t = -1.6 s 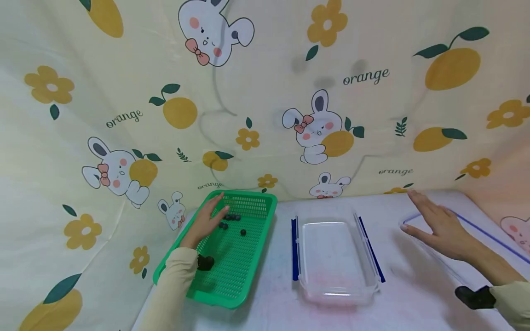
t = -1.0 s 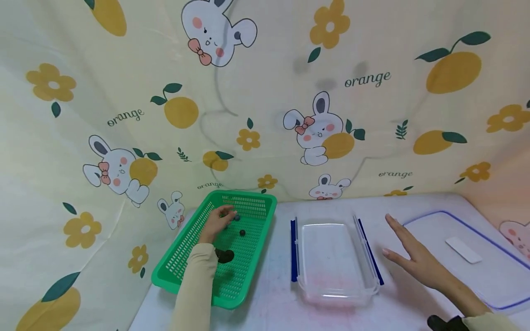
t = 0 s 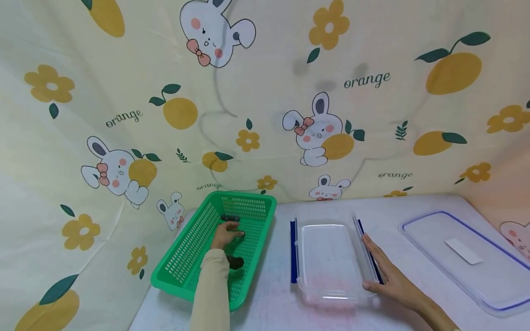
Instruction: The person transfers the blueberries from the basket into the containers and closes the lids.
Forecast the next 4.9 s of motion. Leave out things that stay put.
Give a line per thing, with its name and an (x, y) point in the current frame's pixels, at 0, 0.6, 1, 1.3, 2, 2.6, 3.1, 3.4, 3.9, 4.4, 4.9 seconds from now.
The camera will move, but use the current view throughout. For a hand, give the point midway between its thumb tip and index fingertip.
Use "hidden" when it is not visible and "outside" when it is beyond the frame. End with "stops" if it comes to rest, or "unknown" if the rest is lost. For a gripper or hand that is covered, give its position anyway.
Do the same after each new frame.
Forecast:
blueberry: (243, 234) (243, 233) (242, 231) (241, 225) (238, 214) (243, 206) (259, 202) (275, 199) (301, 197) (325, 196) (332, 207)
left hand: (246, 229) (247, 232) (247, 231) (246, 226) (244, 215) (248, 206) (265, 202) (280, 200) (307, 196) (330, 197) (339, 208)

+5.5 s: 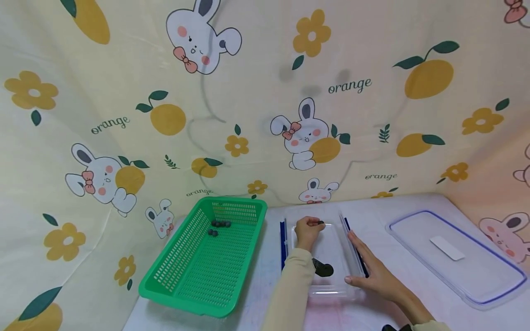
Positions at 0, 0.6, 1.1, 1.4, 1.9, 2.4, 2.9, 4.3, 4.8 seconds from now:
blueberry: (320, 222) (324, 231) stops
left hand: (327, 223) (330, 233) (329, 234) (327, 231) (328, 220) (328, 208) (317, 198) (239, 195) (222, 210)

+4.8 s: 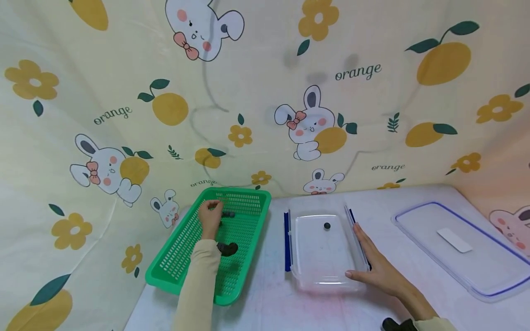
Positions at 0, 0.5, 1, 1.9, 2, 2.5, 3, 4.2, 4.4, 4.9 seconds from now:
blueberry: hidden hidden (215, 222) (216, 224) (216, 224) (218, 213) (219, 205) (247, 191) (254, 190) (281, 192)
left hand: (226, 202) (222, 214) (223, 221) (224, 224) (224, 223) (225, 213) (226, 204) (253, 191) (260, 190) (287, 192)

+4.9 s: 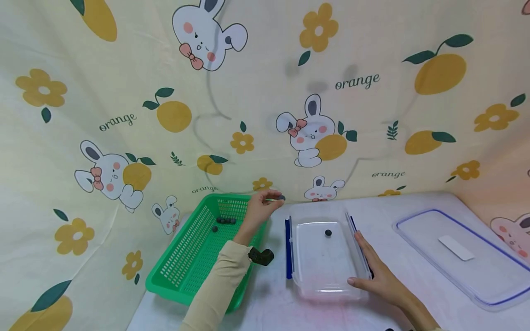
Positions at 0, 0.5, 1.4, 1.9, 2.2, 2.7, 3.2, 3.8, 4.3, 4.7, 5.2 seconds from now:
blueberry: (282, 198) (308, 196) (325, 207) (320, 220) (321, 223) (321, 228) stops
left hand: (288, 198) (314, 197) (331, 206) (327, 219) (327, 224) (327, 230) (326, 225) (327, 206) (320, 194) (298, 186) (255, 185)

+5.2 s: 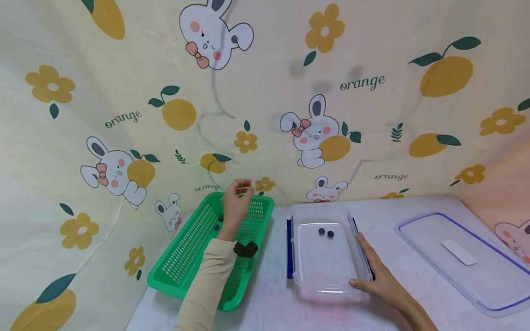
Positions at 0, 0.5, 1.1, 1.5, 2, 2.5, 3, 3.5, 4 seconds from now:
blueberry: (216, 227) (216, 227) (216, 227) (216, 227) (216, 227) (216, 227) (218, 229) (217, 227) (224, 212)
left hand: (257, 185) (229, 195) (220, 210) (219, 218) (222, 223) (224, 226) (227, 230) (227, 227) (229, 213)

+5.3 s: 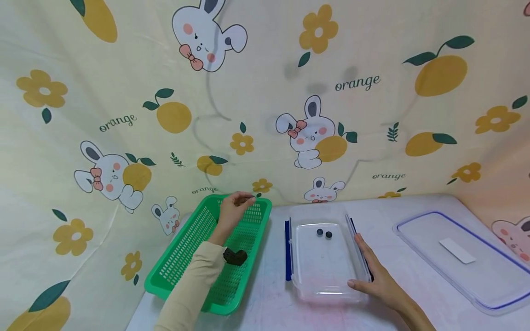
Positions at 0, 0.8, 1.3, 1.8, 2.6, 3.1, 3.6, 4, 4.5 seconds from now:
blueberry: (253, 197) (299, 201) (323, 209) (334, 223) (341, 241) stops
left hand: (259, 198) (306, 202) (328, 209) (339, 225) (345, 242) (344, 243) (343, 232) (341, 228) (340, 226)

